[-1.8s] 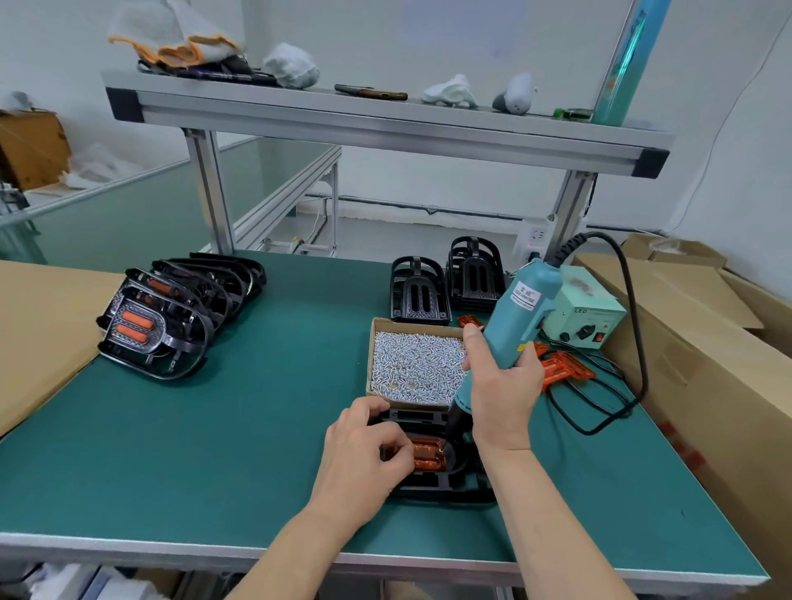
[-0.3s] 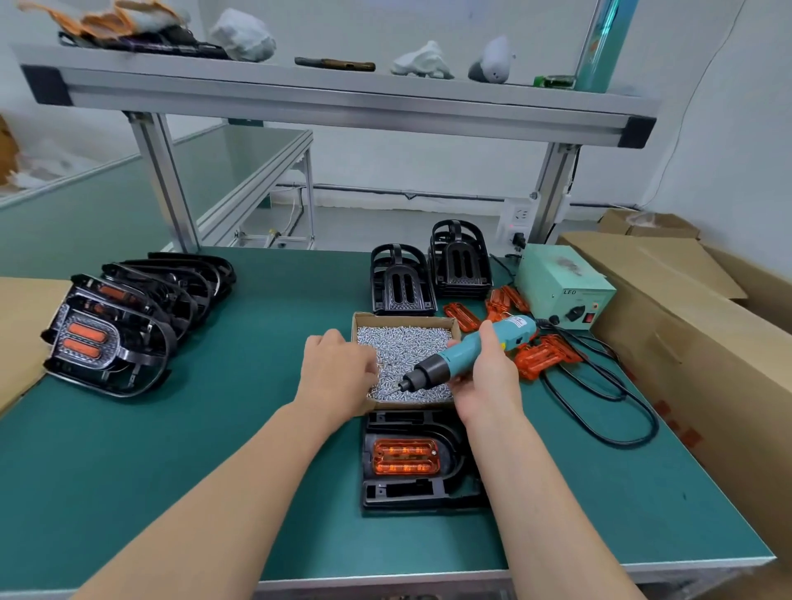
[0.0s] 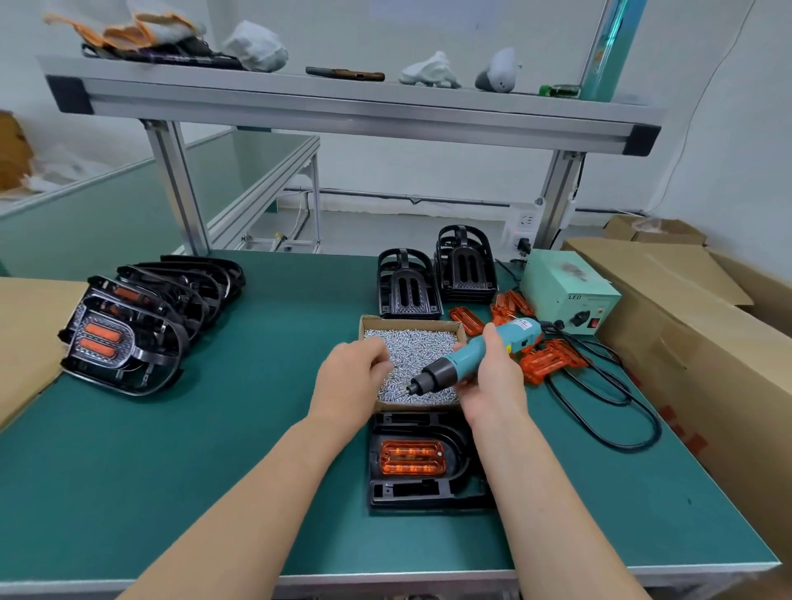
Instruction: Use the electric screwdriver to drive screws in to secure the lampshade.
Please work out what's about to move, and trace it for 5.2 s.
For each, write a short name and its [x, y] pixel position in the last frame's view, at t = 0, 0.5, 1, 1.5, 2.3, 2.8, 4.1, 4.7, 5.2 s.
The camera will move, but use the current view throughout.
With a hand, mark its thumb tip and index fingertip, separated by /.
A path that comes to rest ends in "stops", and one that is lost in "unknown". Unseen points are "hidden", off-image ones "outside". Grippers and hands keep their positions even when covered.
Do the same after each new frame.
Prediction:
teal electric screwdriver: [475, 355] [480, 351] [471, 360] [471, 354] [487, 335] [460, 330] [440, 323] [442, 348] [436, 348]
small silver screw: hidden [398, 412] [382, 428] [372, 441] [383, 444] hidden hidden hidden hidden
left hand: [385, 360]/[385, 369] [393, 423]/[400, 413] [378, 441]/[381, 431] [363, 450]/[386, 423] [412, 498]/[366, 402] [413, 502]/[376, 423] [416, 499]/[381, 427] [417, 500]/[379, 422] [416, 501]/[378, 421]
right hand: [480, 323]/[471, 339] [472, 317]/[473, 328] [463, 326]/[467, 342] [452, 329]/[457, 348] [459, 316]/[471, 318] [424, 319]/[441, 328] [403, 322]/[420, 333] [452, 327]/[446, 337] [437, 352]/[440, 353]

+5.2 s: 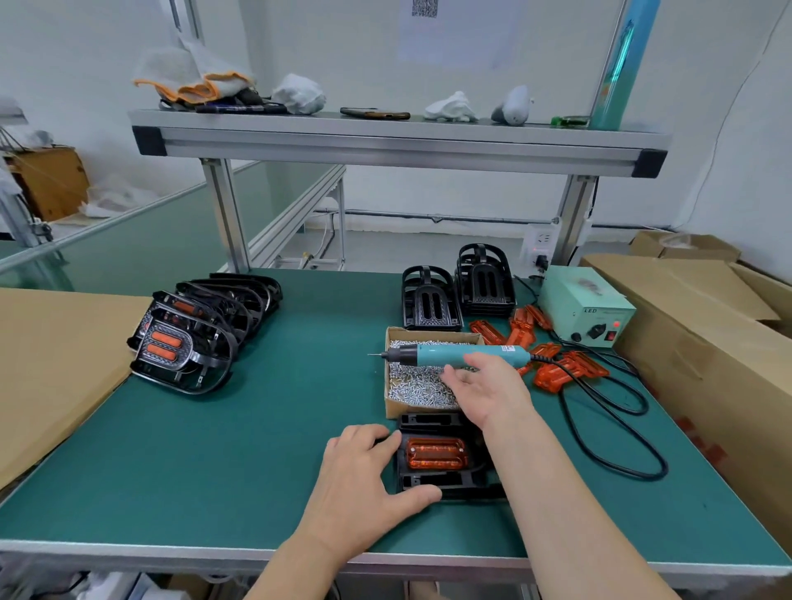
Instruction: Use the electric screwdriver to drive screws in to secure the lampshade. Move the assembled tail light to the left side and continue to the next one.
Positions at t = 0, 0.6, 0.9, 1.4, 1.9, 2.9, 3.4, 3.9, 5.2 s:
black tail light with orange lens: [455, 458] [460, 456] [458, 451] [432, 440] [403, 441] [352, 395] [283, 373] [224, 357] [169, 365]
left hand: [439, 489]/[404, 421] [438, 485]/[404, 419] [427, 466]/[402, 427] [380, 425]/[380, 433] [337, 406]/[337, 442] [338, 425]/[281, 391] [284, 409]/[289, 419] [218, 396]/[235, 411] [167, 382]/[158, 408]
right hand: [457, 360]/[460, 362] [513, 389]/[502, 381] [539, 445]/[505, 416] [502, 441]/[477, 423] [487, 457]/[451, 439] [401, 415]/[395, 417] [338, 393]/[332, 396] [316, 406]/[323, 387] [322, 409]/[320, 399]

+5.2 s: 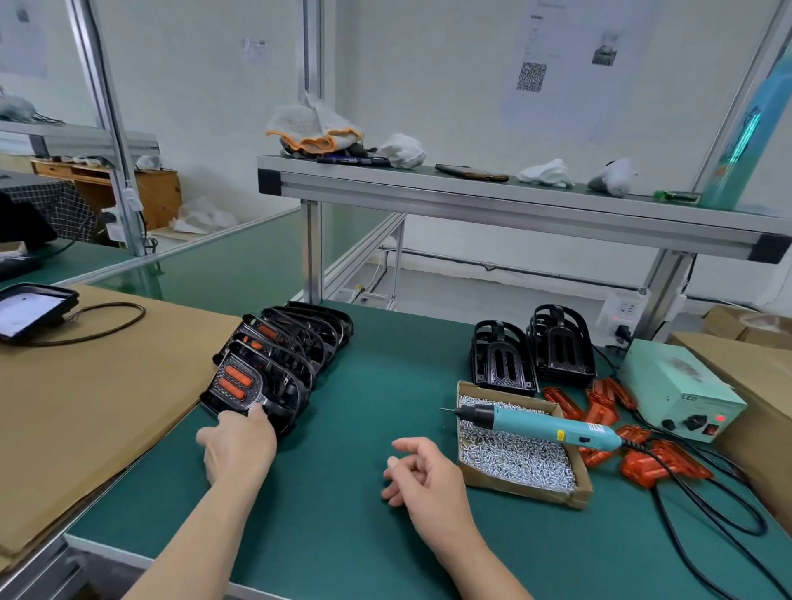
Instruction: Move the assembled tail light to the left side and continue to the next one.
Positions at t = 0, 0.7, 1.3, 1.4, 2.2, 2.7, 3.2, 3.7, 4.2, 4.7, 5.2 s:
black tail light with orange lens: [254, 390] [252, 386] [254, 376] [252, 364] [238, 380] stops
left hand: [248, 405]/[233, 429] [300, 414]/[246, 411] [303, 400]/[274, 374] [300, 404]/[279, 373] [334, 417]/[276, 375] [410, 455]/[392, 415] [428, 457]/[400, 439] [428, 457]/[402, 439] [431, 456]/[404, 435] [426, 465]/[400, 449] [424, 485]/[398, 465]
right hand: [393, 461]/[392, 449] [393, 462]/[391, 450] [393, 462]/[391, 449] [394, 461]/[391, 449] [400, 456]/[397, 446] [430, 436]/[430, 439] [511, 368]/[507, 359] [577, 382]/[575, 360] [581, 379]/[579, 352] [582, 376]/[580, 337] [584, 377]/[584, 350]

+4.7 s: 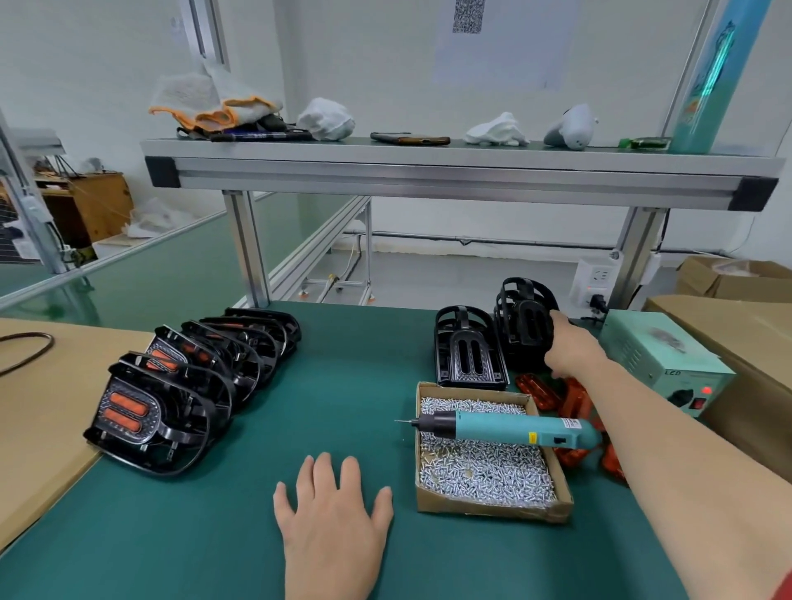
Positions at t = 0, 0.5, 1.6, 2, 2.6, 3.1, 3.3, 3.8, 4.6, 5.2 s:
black tail light housing: [526, 317] [528, 321] [535, 334] [512, 340] [469, 465] [529, 589] outside outside stops
left hand: [383, 491]/[354, 473] [384, 512]/[353, 491] [382, 481]/[351, 467] [371, 472]/[344, 449] [437, 485]/[439, 464] outside/[496, 595] outside [409, 544]/[405, 522] [405, 542]/[412, 517] [405, 540]/[411, 513]
right hand: [556, 358]/[552, 314] [559, 359]/[557, 328] [573, 355]/[566, 332] [548, 391]/[550, 344] [508, 522]/[497, 466] [613, 495]/[585, 480] [542, 507]/[534, 493] [521, 507]/[522, 488] [605, 421]/[602, 429] [612, 423]/[612, 435]

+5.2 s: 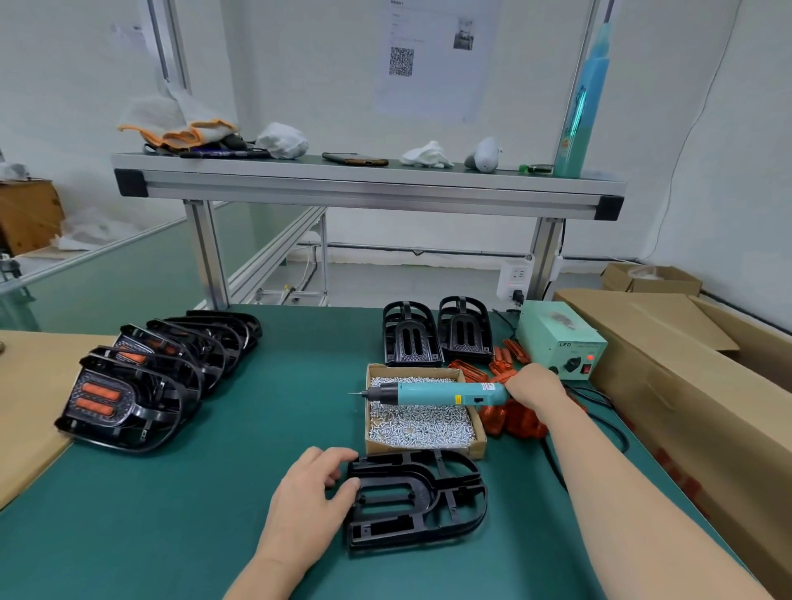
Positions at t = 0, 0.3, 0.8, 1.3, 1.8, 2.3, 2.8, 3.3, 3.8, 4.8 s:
black tail light housing: [415, 500] [415, 500] [414, 503] [400, 519] stops
orange lampshade lens: hidden [499, 375] [479, 356] [410, 433] [382, 454] [384, 456] [386, 464] [387, 461] [387, 450] [403, 473]
left hand: [357, 481]/[362, 459] [357, 481]/[362, 459] [354, 478]/[360, 458] [361, 465]/[357, 429] [377, 477]/[365, 423] [383, 484]/[369, 455] [392, 488]/[362, 474] [391, 486]/[364, 463] [388, 483]/[362, 457] [387, 488]/[373, 443]
right hand: [521, 385]/[520, 393] [521, 381]/[510, 389] [481, 357]/[480, 344] [408, 437]/[405, 428] [390, 466]/[378, 460] [426, 451]/[413, 430] [415, 476]/[409, 436] [420, 471]/[415, 434] [409, 484]/[393, 450] [415, 476]/[413, 446]

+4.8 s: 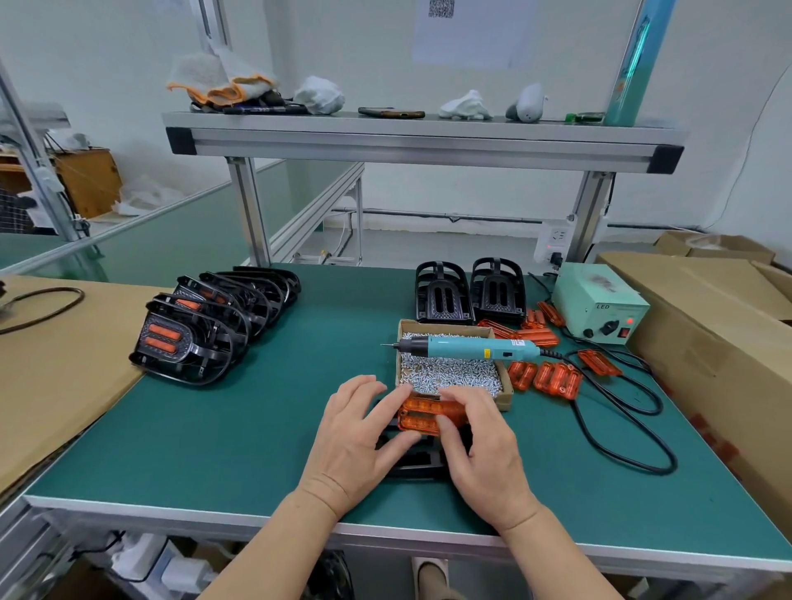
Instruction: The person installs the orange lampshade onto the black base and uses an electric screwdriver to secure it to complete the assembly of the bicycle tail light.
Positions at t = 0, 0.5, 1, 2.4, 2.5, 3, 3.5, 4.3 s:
orange lampshade lens: [431, 414] [421, 418] [412, 434] [407, 444] stops
left hand: [415, 427]/[403, 387] [415, 429]/[397, 410] [410, 441]/[382, 435] [379, 426]/[376, 419] [380, 426]/[379, 418] [380, 445]/[393, 442] [397, 486]/[400, 439] [390, 449]/[394, 446]
right hand: [441, 417]/[440, 391] [449, 413]/[444, 404] [457, 421]/[437, 426] [450, 434]/[434, 436] [447, 434]/[431, 436] [449, 434]/[432, 434] [449, 437]/[430, 433] [458, 424]/[443, 429]

